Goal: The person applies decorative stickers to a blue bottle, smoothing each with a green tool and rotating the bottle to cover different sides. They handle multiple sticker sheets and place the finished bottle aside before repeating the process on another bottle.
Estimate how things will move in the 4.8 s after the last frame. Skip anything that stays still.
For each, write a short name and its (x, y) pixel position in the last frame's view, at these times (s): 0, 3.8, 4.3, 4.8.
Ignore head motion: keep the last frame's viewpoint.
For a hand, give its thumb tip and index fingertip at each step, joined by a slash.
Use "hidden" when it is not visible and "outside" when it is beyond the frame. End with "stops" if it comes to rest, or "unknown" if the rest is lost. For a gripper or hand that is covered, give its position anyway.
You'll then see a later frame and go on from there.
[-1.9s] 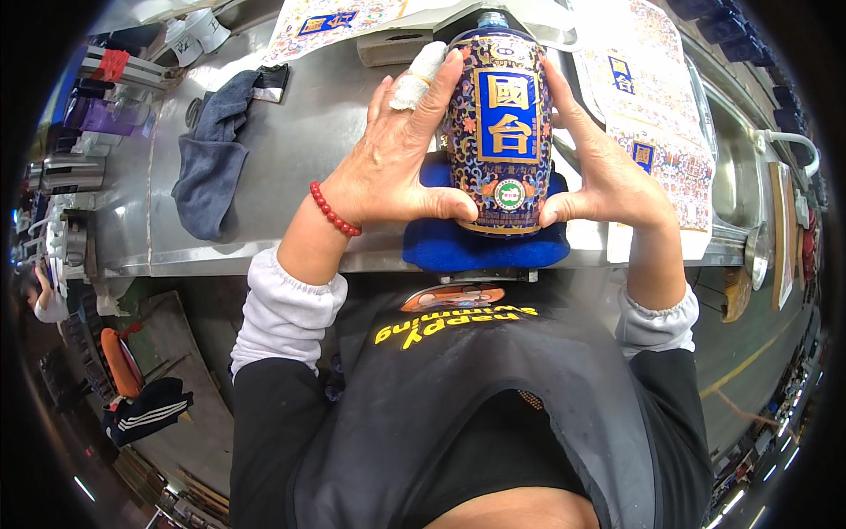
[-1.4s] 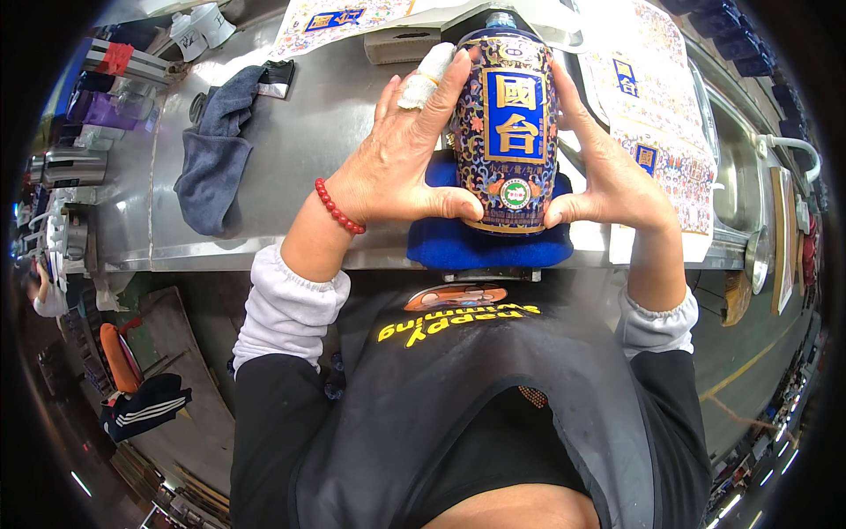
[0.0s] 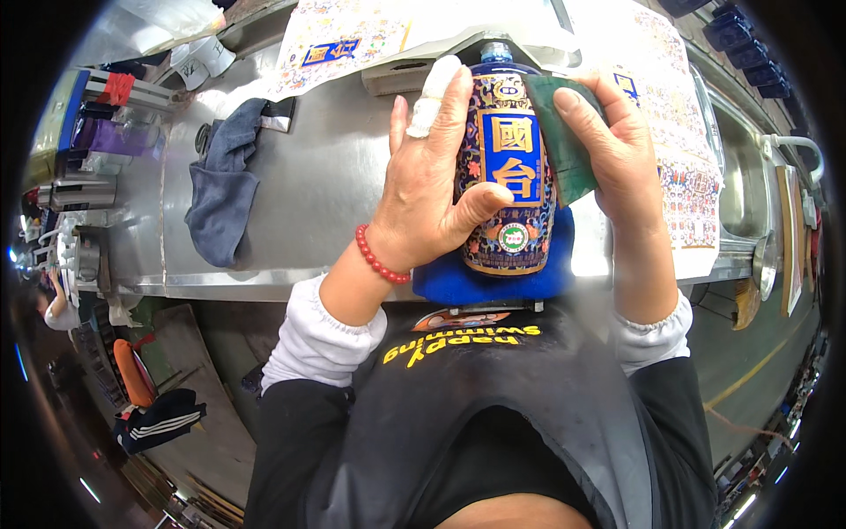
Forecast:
green squeegee card: (566, 135) hidden (543, 259) (553, 204)
left hand: (517, 217)/(460, 71) outside/(588, 360) outside/(566, 372) (528, 244)/(481, 127)

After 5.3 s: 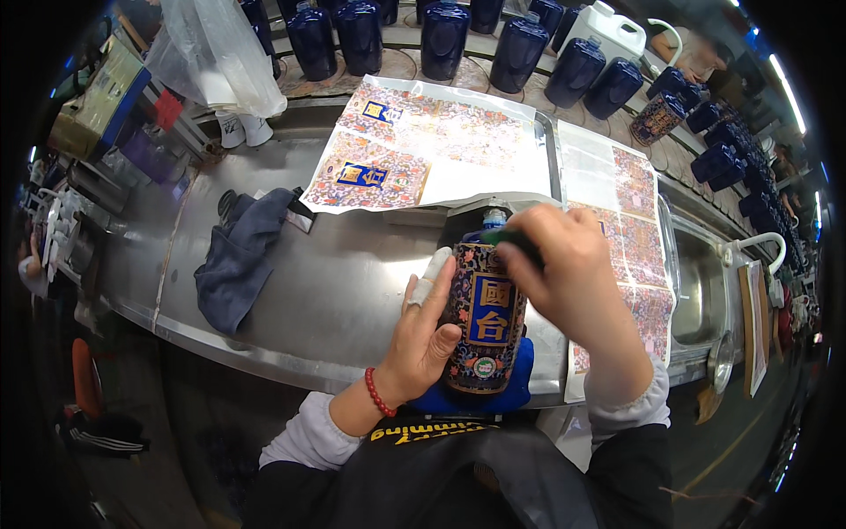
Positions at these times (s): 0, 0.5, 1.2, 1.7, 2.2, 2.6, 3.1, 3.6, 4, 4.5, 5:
green squeegee card: (509, 243) (538, 293) (555, 308) (529, 324) (555, 328) (523, 326) (528, 284) (540, 346) (531, 346) (523, 359) (495, 389)
left hand: (459, 333)/(447, 256) (493, 420)/(486, 320) (481, 390)/(481, 313) (465, 377)/(490, 326) (477, 387)/(498, 333) (481, 385)/(475, 314) (481, 384)/(475, 314) (478, 403)/(475, 348) (482, 397)/(503, 371) (467, 375)/(446, 301) (482, 373)/(462, 284)
right hand: (505, 252)/(515, 233) (533, 278)/(539, 266) (564, 290)/(562, 279) (529, 339)/(526, 303) (552, 323)/(564, 284) (525, 309)/(530, 288) (527, 259)/(526, 241) (547, 329)/(545, 304) (535, 332)/(533, 310) (521, 344)/(528, 318) (507, 408)/(504, 397)

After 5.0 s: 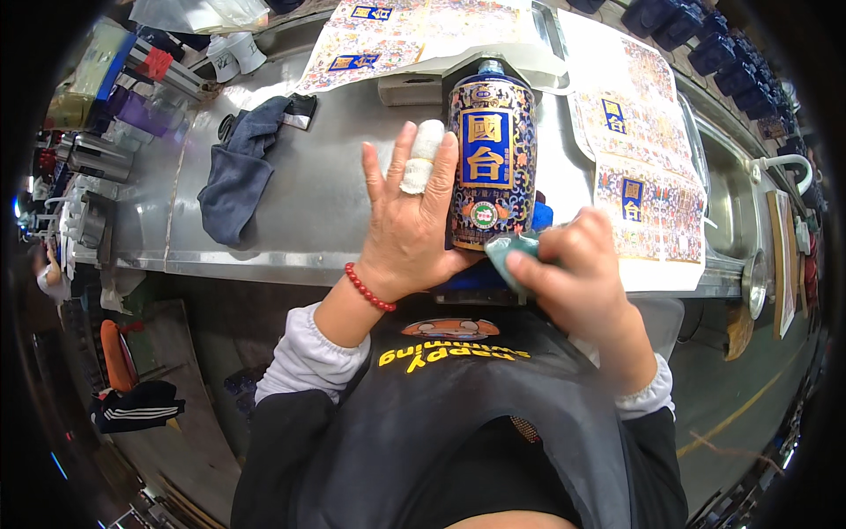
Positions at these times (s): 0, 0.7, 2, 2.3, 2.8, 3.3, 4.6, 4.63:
green squeegee card: (513, 258) (519, 228) (556, 138) (558, 138) (560, 130) (533, 147) (524, 287) (542, 272)
left hand: (498, 244)/(460, 129) (477, 247)/(442, 141) (495, 250)/(468, 121) (490, 171)/(460, 90) (500, 189)/(467, 89) (478, 256)/(446, 152) (472, 224)/(438, 149) (472, 232)/(435, 150)
right hand: (529, 283)/(524, 265) (538, 259)/(536, 237) (547, 128)/(545, 125) (559, 116)/(554, 119) (563, 104)/(556, 105) (544, 180)/(533, 142) (540, 286)/(533, 269) (546, 272)/(545, 255)

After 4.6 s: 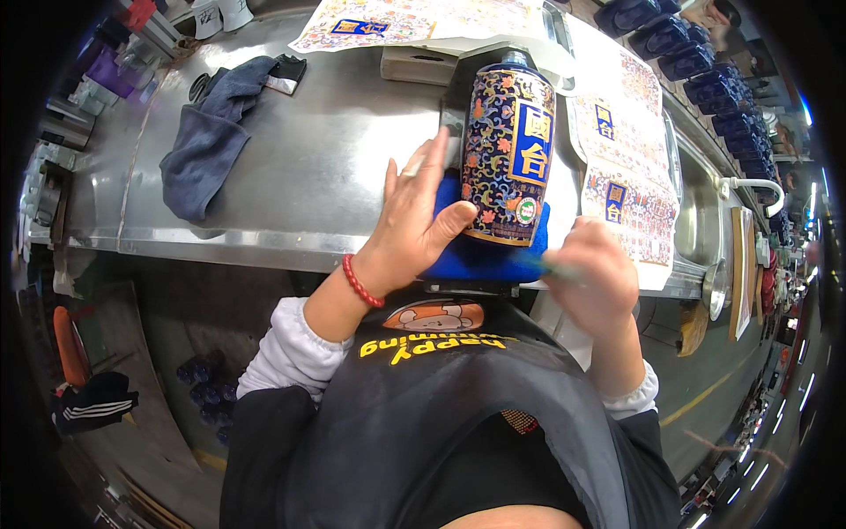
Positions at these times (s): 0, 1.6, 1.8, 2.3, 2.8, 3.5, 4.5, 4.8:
green squeegee card: (545, 267) (552, 234) (552, 235) (553, 235) (559, 233) (567, 208) stops
left hand: (482, 221)/(442, 132) (527, 187)/(466, 87) (529, 173)/(474, 80) (518, 153)/(459, 81) (496, 256)/(472, 148) (490, 87)/(485, 82) stops
right hand: (547, 266)/(550, 251) (552, 217)/(555, 208) (552, 220)/(556, 209) (550, 221)/(554, 208) (568, 217)/(565, 203) (579, 180)/(573, 175) (574, 186)/(568, 182) (573, 186)/(567, 183)

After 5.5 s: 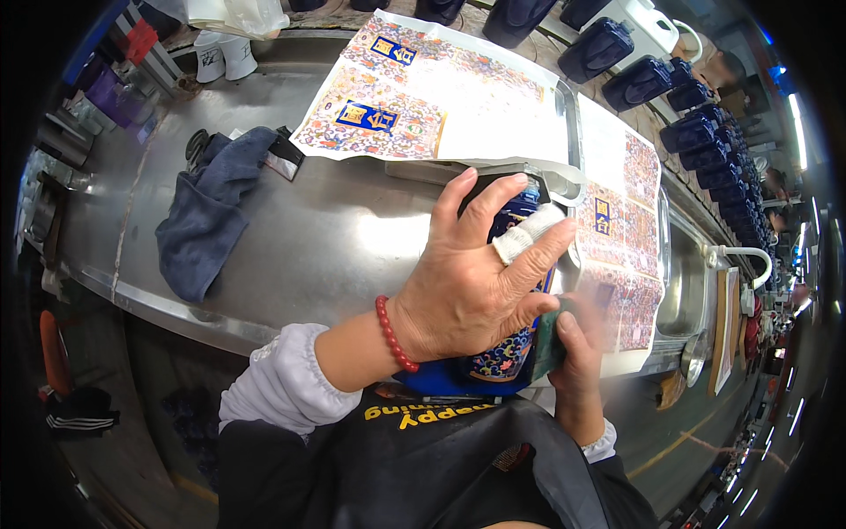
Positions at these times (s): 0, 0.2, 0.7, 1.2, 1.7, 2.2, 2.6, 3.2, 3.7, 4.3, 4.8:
green squeegee card: (550, 340) (549, 334) (549, 334) (476, 353) (555, 324) (481, 399) (519, 361) (531, 352) (531, 349) (544, 364) (539, 352)
left hand: (551, 287)/(551, 212) (537, 297)/(522, 209) (508, 276)/(495, 212) (453, 278)/(433, 211) (502, 347)/(461, 238) (462, 300)/(446, 225) (508, 315)/(467, 220) (517, 401)/(518, 314) (478, 399)/(481, 327) (474, 369)/(453, 279) (473, 366)/(456, 285)
right hand: (565, 312)/(559, 304) (562, 312)/(555, 304) (563, 314)/(557, 305) (517, 334)/(510, 318) (568, 310)/(562, 297) (504, 403)/(495, 395) (524, 375)/(524, 368) (537, 339)/(537, 327) (538, 333)/(534, 324) (536, 368)/(542, 359) (527, 364)/(537, 352)

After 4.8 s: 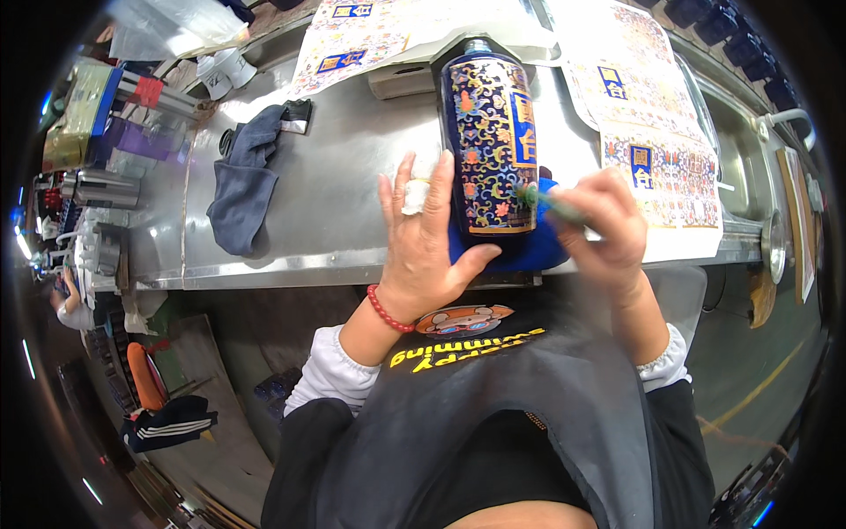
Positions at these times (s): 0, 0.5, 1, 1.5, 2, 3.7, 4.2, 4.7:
green squeegee card: (555, 206) (560, 222) (576, 217) (520, 242) (563, 216) (555, 216) (551, 220) (556, 209)
left hand: (491, 240)/(441, 154) (473, 224)/(436, 148) (502, 227)/(442, 131) (456, 211)/(431, 149) (497, 241)/(433, 153) (529, 235)/(454, 100) (563, 204)/(517, 75) (516, 252)/(521, 150)
right hand: (551, 227)/(549, 202) (555, 229)/(562, 218) (572, 219)/(578, 211) (538, 269)/(538, 252) (559, 199)/(560, 190) (554, 194)/(560, 197) (553, 196)/(561, 198) (557, 187)/(559, 184)

